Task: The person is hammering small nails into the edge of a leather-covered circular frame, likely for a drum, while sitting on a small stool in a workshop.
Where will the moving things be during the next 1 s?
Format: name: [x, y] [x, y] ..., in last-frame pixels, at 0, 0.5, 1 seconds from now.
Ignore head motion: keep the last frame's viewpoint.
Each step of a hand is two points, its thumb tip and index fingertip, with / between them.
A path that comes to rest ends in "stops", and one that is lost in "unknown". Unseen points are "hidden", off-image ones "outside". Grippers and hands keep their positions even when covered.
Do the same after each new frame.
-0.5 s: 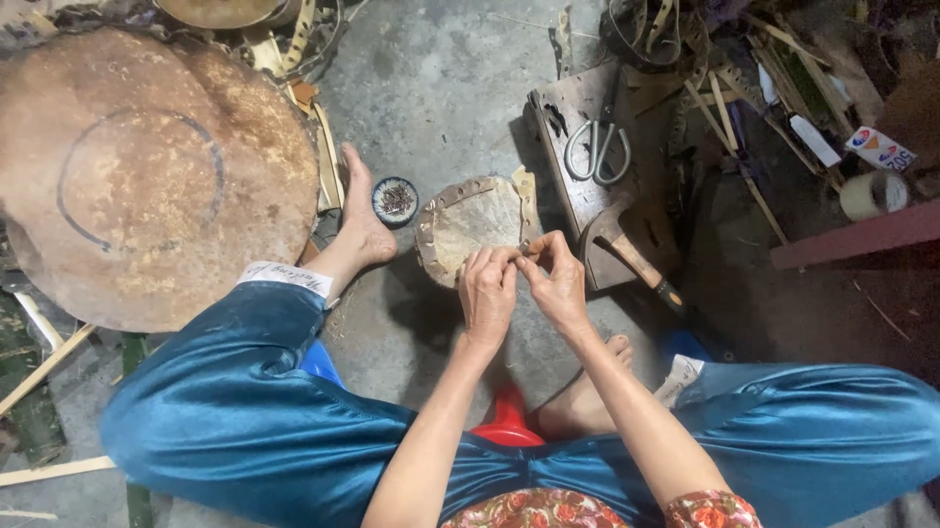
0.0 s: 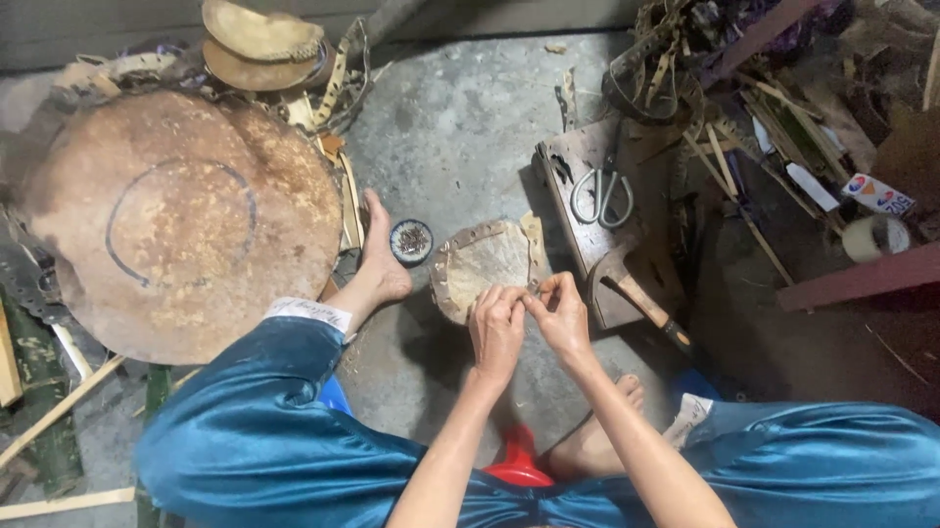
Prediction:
right hand: [528, 299]/[543, 292] [526, 299]/[542, 293] [619, 295]/[643, 273]

